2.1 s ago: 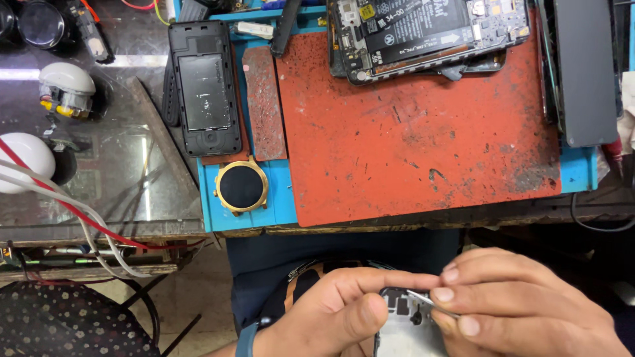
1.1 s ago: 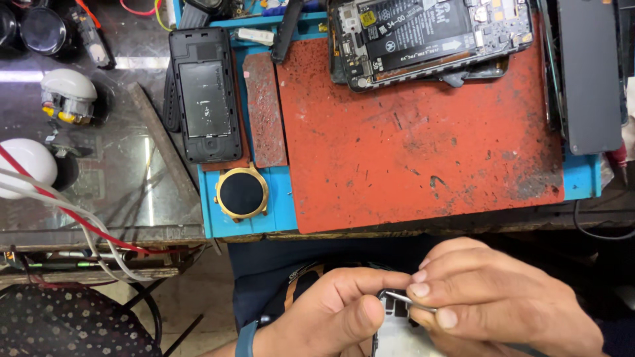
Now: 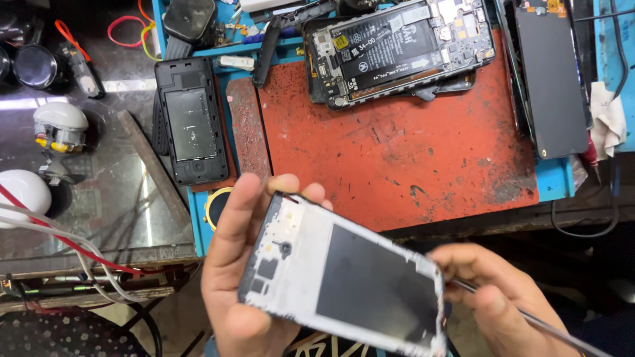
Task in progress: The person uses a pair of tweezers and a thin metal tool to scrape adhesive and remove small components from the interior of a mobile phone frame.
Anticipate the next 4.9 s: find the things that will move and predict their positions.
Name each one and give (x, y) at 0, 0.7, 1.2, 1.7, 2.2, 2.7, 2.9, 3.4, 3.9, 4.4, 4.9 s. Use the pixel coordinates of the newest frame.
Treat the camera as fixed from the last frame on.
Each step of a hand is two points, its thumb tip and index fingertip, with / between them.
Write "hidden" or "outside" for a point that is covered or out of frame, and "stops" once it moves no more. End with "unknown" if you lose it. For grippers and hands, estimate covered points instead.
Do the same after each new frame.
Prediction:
silver and black phone mid-frame: (345, 278) (418, 196) (412, 190) (409, 191) (409, 191) (394, 188) (388, 186) (393, 180) (395, 179) (392, 182) (400, 186)
long metal tweezers: (531, 319) (559, 223) (578, 227) (523, 315) (499, 287) (455, 231) (447, 228) (394, 226) (395, 225) (426, 220) (504, 206)
left hand: (245, 325)/(253, 177) (357, 261)/(302, 168) (352, 250)/(319, 164) (407, 343)/(402, 299) (380, 298)/(365, 269) (365, 249)/(345, 197) (363, 250)/(343, 198) (357, 236)/(338, 195) (358, 235)/(338, 194) (360, 241)/(337, 195) (364, 242)/(340, 196)
right hand: (484, 287)/(434, 272) (490, 168)/(501, 128) (518, 166)/(521, 147) (446, 315)/(470, 292) (446, 272)/(470, 246) (399, 192)/(447, 164) (392, 190)/(430, 159) (351, 196)/(401, 158) (349, 187)/(391, 166) (373, 181)/(400, 188) (452, 170)/(466, 177)

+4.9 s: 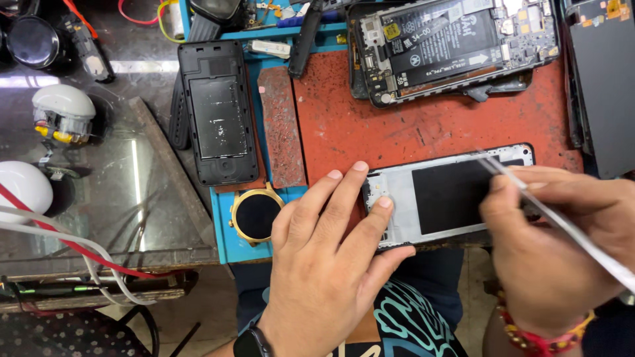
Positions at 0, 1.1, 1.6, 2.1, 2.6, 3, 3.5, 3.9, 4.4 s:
silver and black phone mid-frame: (449, 196) (445, 195) (452, 198) (443, 199) (434, 207) (416, 226) (440, 207) (452, 199) (455, 199)
long metal tweezers: (564, 224) (515, 232) (550, 159) (469, 155) (428, 163) (391, 172) (435, 160) (564, 133) (574, 136)
right hand: (501, 180)/(519, 189) (450, 188)/(487, 191) (517, 157)/(526, 143) (445, 167)/(441, 143) (418, 181)/(415, 156) (386, 190)/(385, 166) (423, 181)/(424, 155) (514, 144)/(518, 130) (519, 150)/(524, 139)

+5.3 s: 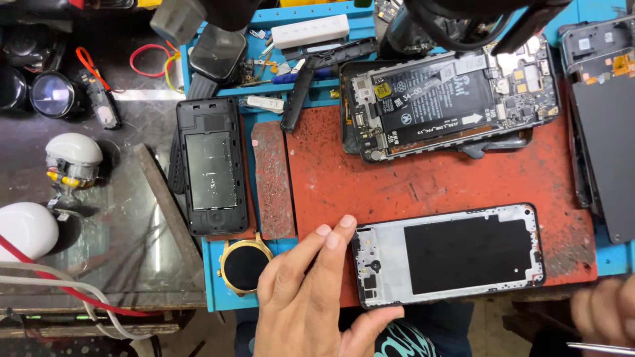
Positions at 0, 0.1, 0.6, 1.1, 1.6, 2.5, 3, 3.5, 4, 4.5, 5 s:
silver and black phone mid-frame: (447, 256) (448, 255) (444, 256) (438, 252) (430, 247) (432, 249) stops
long metal tweezers: (610, 349) (594, 343) (538, 293) (448, 347) (514, 304) (496, 278) (495, 279) (490, 291) (478, 294) (487, 298) (547, 309)
left hand: (395, 318)/(335, 231) (395, 318)/(335, 233) (398, 316)/(338, 235) (391, 308)/(340, 231) (392, 308)/(337, 228) (393, 304)/(340, 226) (394, 304)/(341, 225) (395, 297)/(343, 223) (394, 290)/(342, 226) (390, 293)/(344, 226) (394, 305)/(354, 233)
right hand: (634, 313)/(620, 304) (594, 313)/(593, 302) (479, 286)/(508, 277) (418, 329)/(438, 334) (496, 293)/(497, 265) (469, 281)/(494, 257) (472, 278)/(494, 259) (461, 285)/(484, 272) (447, 289)/(469, 276) (454, 292)/(474, 277) (561, 305)/(566, 297)

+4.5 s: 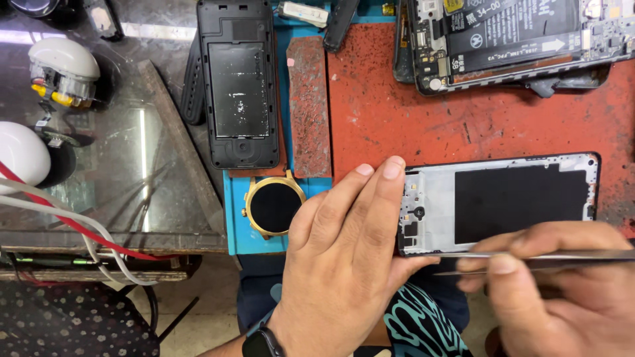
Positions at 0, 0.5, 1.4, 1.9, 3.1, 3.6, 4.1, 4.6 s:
silver and black phone mid-frame: (498, 203) (504, 204) (518, 206) (520, 206) (518, 206) (517, 207) (518, 208) (512, 202)
long metal tweezers: (541, 261) (596, 275) outside outside outside outside (604, 270) outside
left hand: (430, 250)/(396, 169) (436, 263)/(409, 178) (439, 252)/(409, 201) (443, 250)/(413, 201) (436, 253)/(408, 195) (436, 254)/(407, 195) (438, 255)/(408, 198) (440, 259)/(405, 189)
right hand: (499, 253)/(527, 237) (615, 272)/(621, 263) outside outside outside (626, 250)/outside (560, 262)/(590, 252) outside

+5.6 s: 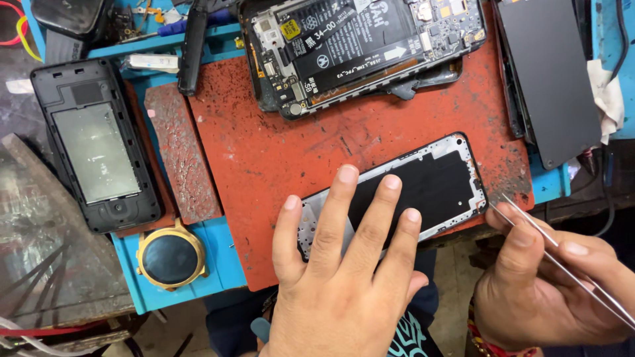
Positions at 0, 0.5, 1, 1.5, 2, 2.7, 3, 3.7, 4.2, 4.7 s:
silver and black phone mid-frame: (395, 199) (395, 199) (390, 203) (387, 200) (386, 199) (386, 202) (387, 202) (385, 199) (358, 206) (342, 214)
long metal tweezers: (566, 263) (571, 265) (564, 216) (556, 212) (550, 214) (517, 236) (524, 228) (500, 236) (457, 219) (423, 224)
left hand: (424, 291)/(410, 221) (422, 279)/(410, 220) (413, 267)/(406, 220) (404, 264)/(406, 218) (403, 266)/(405, 219) (404, 266)/(404, 221) (405, 266)/(403, 220) (412, 282)/(400, 216) (413, 284)/(390, 218) (419, 289)/(399, 234)
right hand: (553, 238)/(585, 242) (546, 230)/(581, 236) (515, 190)/(549, 192) (516, 196)/(545, 193) (503, 184)/(531, 182) (457, 181)/(479, 187) (459, 184)/(471, 190) (413, 191)/(430, 196) (383, 205)/(375, 209) (351, 223)/(341, 222)

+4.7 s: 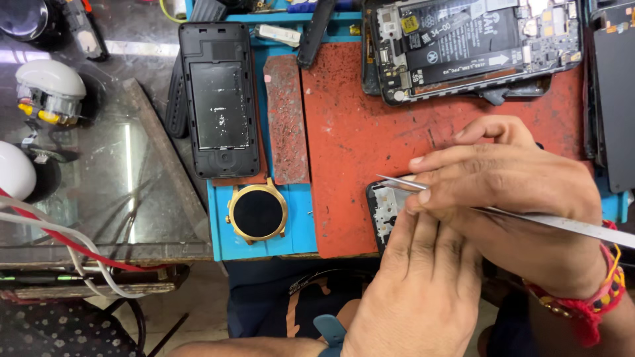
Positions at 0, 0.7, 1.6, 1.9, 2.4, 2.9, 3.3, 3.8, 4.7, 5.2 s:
silver and black phone mid-frame: (402, 206) (395, 208) (395, 206) (394, 204) (396, 201) (396, 205) (396, 205) (397, 204) (394, 205) (387, 202)
long metal tweezers: (511, 213) (500, 207) (497, 215) (497, 214) (502, 220) (494, 220) (487, 218) (492, 214) (486, 212) (490, 178)
left hand: (473, 285)/(458, 232) (469, 289)/(459, 232) (463, 284)/(451, 230) (462, 284)/(450, 232) (464, 291)/(447, 240) (475, 283)/(454, 233) (476, 285)/(457, 229) (475, 283)/(456, 228) (473, 283)/(459, 225) (468, 279)/(457, 220)
right hand: (431, 208)/(428, 202) (428, 204)/(421, 204) (426, 218)/(420, 219) (425, 219)/(422, 218) (420, 240)/(417, 238) (424, 262)/(415, 258) (422, 257)/(419, 259) (426, 259)/(428, 262) (423, 254)/(412, 256) (416, 219)/(405, 213)

